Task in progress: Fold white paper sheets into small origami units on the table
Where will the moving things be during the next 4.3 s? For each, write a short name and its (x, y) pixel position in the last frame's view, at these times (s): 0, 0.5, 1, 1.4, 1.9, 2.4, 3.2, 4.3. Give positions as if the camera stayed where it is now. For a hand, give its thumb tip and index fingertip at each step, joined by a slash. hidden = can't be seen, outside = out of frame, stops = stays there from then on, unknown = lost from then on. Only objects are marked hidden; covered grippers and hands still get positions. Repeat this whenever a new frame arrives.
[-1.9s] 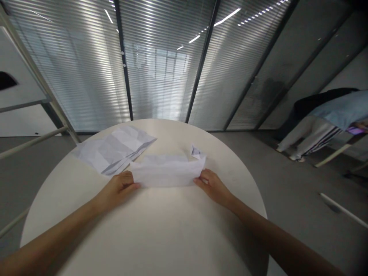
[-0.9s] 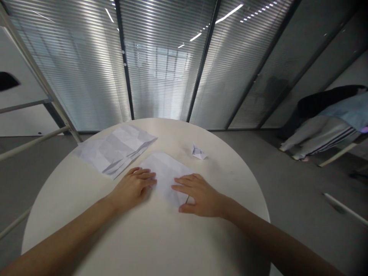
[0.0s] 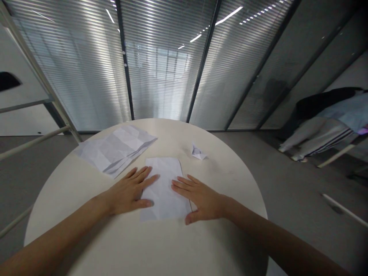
white paper sheet: (164, 188) (164, 187) (163, 183) (162, 172) (161, 170) (156, 171) (161, 168) (160, 171)
left hand: (149, 205)/(157, 176) (142, 218)/(156, 179) (144, 192)/(156, 185) (147, 181)/(148, 184) (146, 177)/(149, 165) (147, 181)/(153, 167) (144, 172)/(136, 150) (153, 199)/(161, 187)
right hand: (187, 223)/(173, 187) (181, 219)/(174, 186) (182, 213)/(172, 185) (178, 179)/(174, 177) (175, 172)/(173, 155) (164, 178)/(161, 165) (173, 178)/(177, 150) (177, 186)/(177, 188)

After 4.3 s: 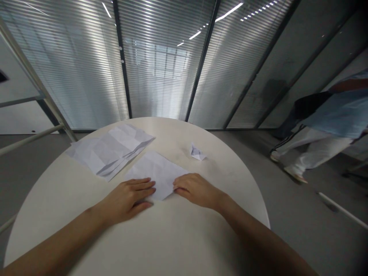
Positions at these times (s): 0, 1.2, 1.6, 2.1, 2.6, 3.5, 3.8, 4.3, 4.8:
white paper sheet: (158, 174) (157, 171) (153, 167) (162, 182) (160, 180) (158, 174) (161, 176) (160, 172) (156, 162)
left hand: (149, 205)/(159, 191) (144, 184)/(150, 181) (139, 167)/(139, 165) (143, 223)/(159, 184) (143, 193)/(155, 184) (147, 185)/(159, 177) (146, 187)/(153, 176) (147, 186)/(143, 159) (140, 173)/(131, 153)
right hand: (175, 190)/(175, 193) (176, 175)/(175, 169) (173, 167)/(178, 148) (177, 174)/(173, 170) (189, 229)/(165, 182) (165, 184)/(158, 173) (179, 179)/(169, 171) (175, 182)/(174, 156) (179, 172)/(181, 149)

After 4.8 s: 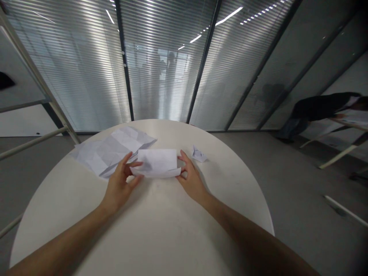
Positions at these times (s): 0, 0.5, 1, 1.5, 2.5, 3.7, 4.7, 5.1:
white paper sheet: (158, 164) (150, 173) (158, 175) (155, 175) (158, 180) (158, 181) stops
left hand: (142, 175)/(133, 155) (156, 201)/(161, 193) (151, 199)/(160, 194) (154, 210)/(163, 201) (144, 221)/(165, 202) (143, 182)/(146, 166) (160, 201)/(149, 185) (160, 204)/(156, 181)
right hand: (180, 174)/(182, 151) (170, 203)/(160, 188) (172, 182)/(178, 185) (167, 183)/(171, 173) (169, 194)/(172, 175) (167, 204)/(164, 185) (171, 194)/(173, 187) (170, 192)/(171, 172)

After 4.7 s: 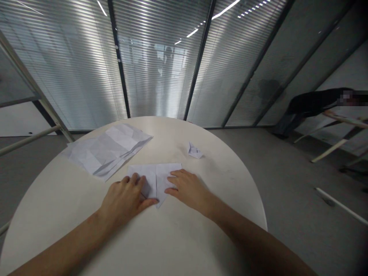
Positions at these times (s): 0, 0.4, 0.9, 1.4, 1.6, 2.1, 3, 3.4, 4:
white paper sheet: (155, 181) (155, 180) (156, 181) (156, 182) (155, 182) (156, 182) (158, 183) (159, 181) (160, 172)
left hand: (155, 198)/(144, 183) (155, 201)/(152, 179) (146, 182)/(147, 166) (145, 182)/(147, 170) (144, 183)/(145, 183) (145, 181)/(147, 183) (145, 183)/(146, 170) (145, 183)/(144, 165) (140, 172)/(134, 157)
right hand: (166, 191)/(169, 184) (165, 189)/(167, 169) (166, 178)/(166, 160) (171, 179)/(164, 175) (172, 184)/(165, 183) (169, 182)/(167, 174) (172, 182)/(175, 159) (175, 179)/(175, 168) (184, 161)/(182, 163)

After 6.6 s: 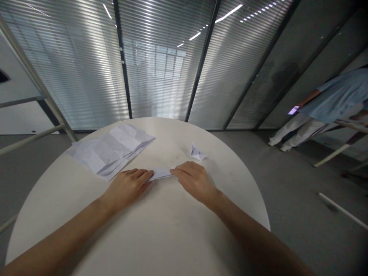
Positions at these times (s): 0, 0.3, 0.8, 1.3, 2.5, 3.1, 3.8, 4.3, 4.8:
white paper sheet: (161, 174) (167, 164) (162, 165) (175, 160) (162, 178) (162, 181) (164, 182) (164, 181) (166, 180)
left hand: (149, 182)/(154, 175) (156, 169)/(153, 175) (169, 176)/(159, 179) (170, 178)/(163, 181) (146, 174)/(154, 173) (149, 183)/(156, 182) (151, 187)/(159, 185) (149, 189)/(155, 189) (159, 192)/(168, 195)
right hand: (178, 174)/(171, 174) (185, 168)/(181, 163) (159, 189)/(164, 166) (166, 179)/(168, 166) (179, 175)/(172, 175) (171, 185)/(170, 183) (170, 188)/(167, 191) (173, 198)/(162, 200) (178, 185)/(175, 182)

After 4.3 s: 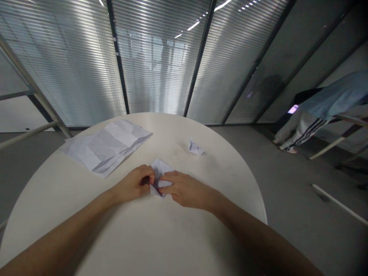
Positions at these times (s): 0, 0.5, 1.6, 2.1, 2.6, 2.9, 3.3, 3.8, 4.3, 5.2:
white paper sheet: (161, 177) (164, 176) (166, 184) (165, 188) (164, 189) (164, 190) (166, 181) (167, 182) (168, 181) (168, 184)
left hand: (146, 186)/(152, 185) (156, 189)/(166, 192) (155, 180)/(157, 164) (153, 180)/(156, 176) (151, 180)/(154, 179) (154, 185)/(164, 181) (161, 193)/(158, 192) (158, 203)/(169, 191) (156, 188)/(159, 186) (152, 178)/(157, 172)
right hand: (171, 194)/(159, 196) (175, 181)/(173, 178) (173, 168)/(171, 167) (169, 174)/(166, 172) (166, 183)/(166, 179) (166, 189)/(170, 183) (178, 179)/(173, 178) (172, 179)/(162, 173) (183, 188)/(174, 180) (178, 178)/(186, 178)

